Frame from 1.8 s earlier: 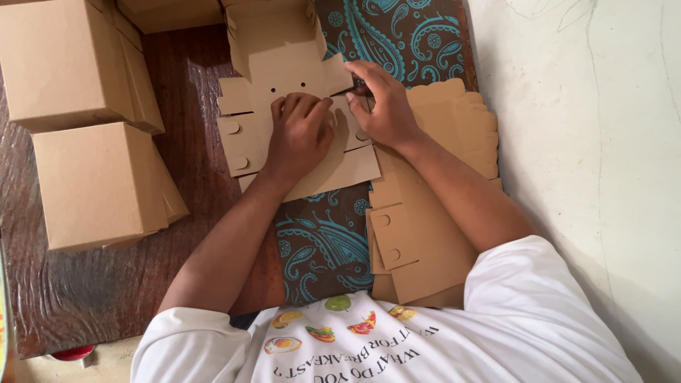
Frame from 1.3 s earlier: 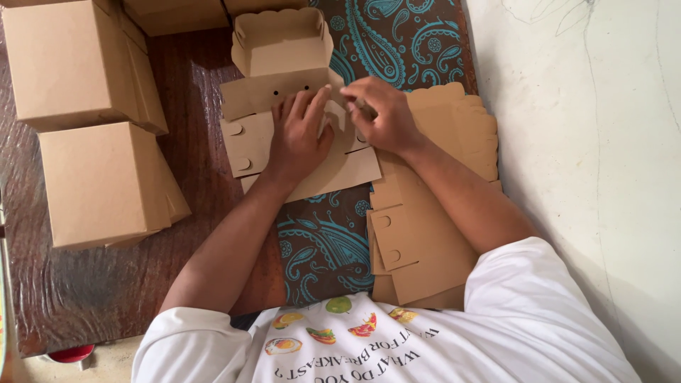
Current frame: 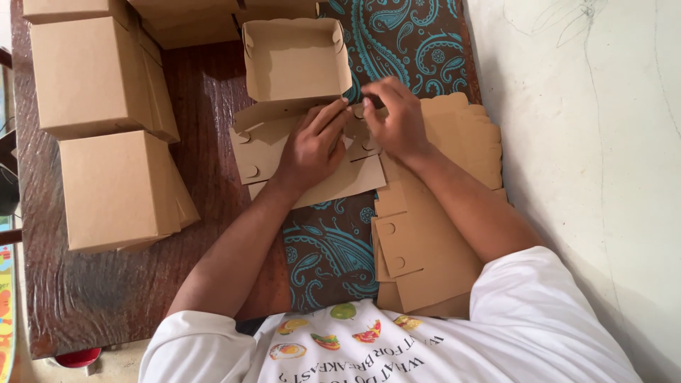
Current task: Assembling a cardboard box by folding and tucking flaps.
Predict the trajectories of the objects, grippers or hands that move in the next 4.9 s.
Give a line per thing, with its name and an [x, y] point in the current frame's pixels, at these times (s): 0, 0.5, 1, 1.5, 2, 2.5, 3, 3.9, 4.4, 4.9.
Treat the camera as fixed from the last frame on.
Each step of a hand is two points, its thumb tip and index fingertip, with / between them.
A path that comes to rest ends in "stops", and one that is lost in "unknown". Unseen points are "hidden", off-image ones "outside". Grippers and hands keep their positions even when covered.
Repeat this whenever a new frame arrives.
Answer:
left hand: [339, 136]/[352, 110] [340, 134]/[354, 108] [341, 136]/[354, 109] [342, 137]/[355, 108] [343, 137]/[356, 111] [341, 136]/[354, 107] [343, 140]/[351, 128] [345, 143]/[351, 135] [348, 145]/[355, 133] [344, 136]/[349, 127]
right hand: [368, 96]/[361, 92] [368, 114]/[352, 95] [361, 116]/[349, 93] [353, 113]/[348, 99] [356, 112]/[351, 95] [361, 115]/[356, 91] [357, 110]/[351, 96] [365, 104]/[362, 83] [362, 105]/[363, 91] [358, 111]/[357, 92]

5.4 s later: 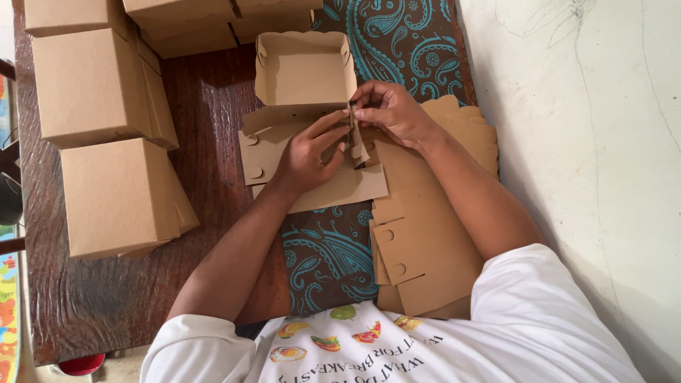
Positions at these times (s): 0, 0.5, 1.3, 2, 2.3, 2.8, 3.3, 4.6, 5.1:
left hand: [342, 143]/[349, 130] [345, 147]/[352, 131] [254, 137]/[236, 121] [281, 146]/[263, 141] [280, 154]/[270, 142] [255, 141]/[250, 128] [258, 135]/[250, 122] [259, 135]/[258, 127] [261, 135]/[260, 126]
right hand: [355, 117]/[352, 99] [351, 116]/[351, 101] [352, 112]/[354, 110] [287, 158]/[272, 121] [279, 159]/[274, 131] [293, 140]/[285, 137] [292, 138]/[285, 116] [273, 149]/[270, 130] [283, 143]/[273, 129]

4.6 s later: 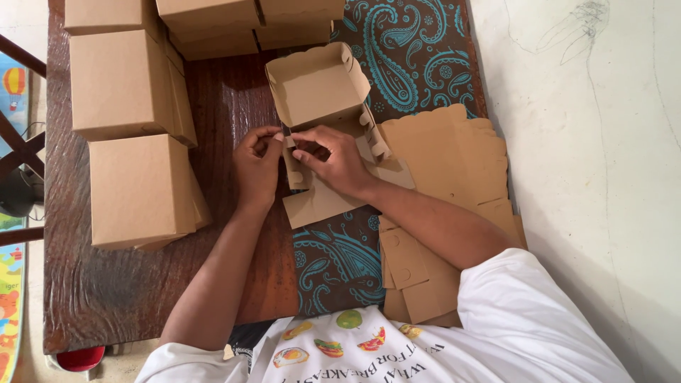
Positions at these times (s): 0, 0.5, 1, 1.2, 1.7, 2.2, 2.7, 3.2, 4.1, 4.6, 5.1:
left hand: [278, 136]/[278, 129] [280, 137]/[279, 129] [283, 137]/[283, 138] [285, 138]/[285, 140] [289, 142]/[288, 140] [290, 142]/[288, 142] [291, 141]/[290, 147] [292, 139]/[291, 145] [294, 141]/[282, 126] [278, 145]/[276, 133] [387, 198]/[403, 172]
right hand: [293, 150]/[290, 132] [301, 146]/[292, 131] [299, 150]/[291, 134] [296, 151]/[289, 134] [298, 146]/[291, 134] [296, 147]/[290, 134] [304, 157]/[291, 152] [313, 155]/[300, 154] [319, 139]/[310, 136] [380, 149]/[370, 136] [384, 137]/[376, 116]

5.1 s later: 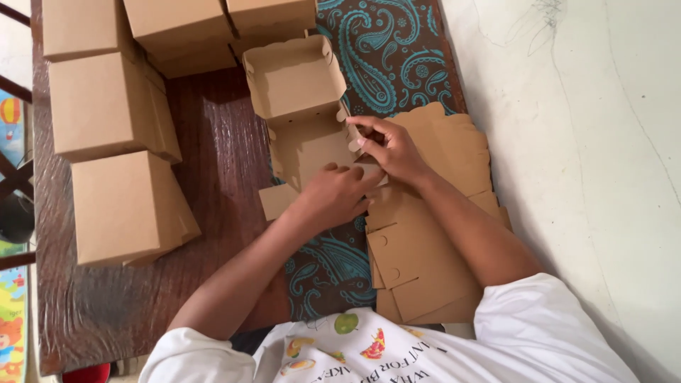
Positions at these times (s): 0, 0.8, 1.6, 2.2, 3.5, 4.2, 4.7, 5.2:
left hand: [370, 199]/[383, 173] [371, 186]/[366, 168] [350, 163]/[349, 155] [350, 158]/[351, 140] stops
right hand: [362, 140]/[352, 120] [364, 143]/[354, 131] [363, 156]/[350, 144] [356, 153]/[353, 133] [357, 157]/[352, 150] [358, 151]/[351, 139] [361, 151]/[354, 139] [362, 141]/[356, 131]

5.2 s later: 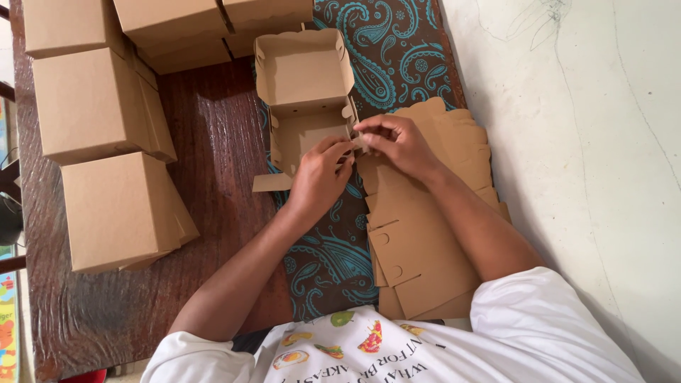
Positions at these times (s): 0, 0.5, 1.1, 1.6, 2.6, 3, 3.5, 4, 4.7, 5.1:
brown cardboard clamshell box with scalloped lid: [308, 109] [308, 109] [306, 110] [309, 107] [358, 136] [322, 111] [308, 102] [338, 120] [345, 130] [344, 133]
left hand: [350, 156]/[351, 142] [351, 158]/[353, 147] [349, 157]/[351, 144] [319, 154]/[319, 138] [308, 174]/[312, 181] [300, 165]/[301, 170] [306, 167]/[306, 165] [300, 162]/[301, 157] [312, 173]/[314, 167] [308, 170]/[309, 167]
right hand: [363, 138]/[357, 128] [364, 142]/[356, 120] [350, 146]/[351, 130] [364, 140]/[365, 129] [322, 186]/[324, 190] [322, 181]/[334, 185] [331, 167]/[335, 165] [334, 167]/[322, 157] [326, 168]/[325, 162] [325, 171]/[325, 165]

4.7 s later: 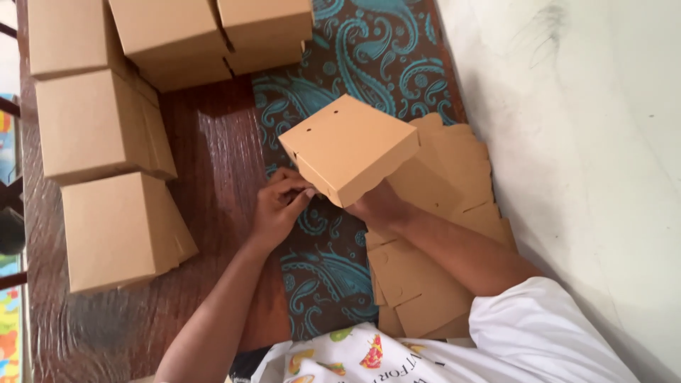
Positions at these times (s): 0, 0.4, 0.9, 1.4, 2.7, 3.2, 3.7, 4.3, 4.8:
brown cardboard clamshell box with scalloped lid: [345, 147] [344, 150] [345, 152] [353, 156] [332, 176] [308, 183] [308, 154] [309, 167] [311, 157]
left hand: [312, 189]/[313, 183] [308, 186]/[309, 183] [308, 187]/[310, 185] [309, 186]/[311, 181] [300, 181]/[289, 184] [276, 177]/[275, 163] [271, 191]/[265, 153] [260, 175]/[255, 141] [285, 190]/[275, 149]
right hand: [326, 184]/[324, 179] [325, 187]/[324, 182] [323, 192]/[325, 187] [322, 202]/[334, 200] [325, 211]/[326, 198] [334, 221]/[330, 213] [353, 157]/[358, 121] [346, 166]/[348, 126] [362, 160]/[345, 137]

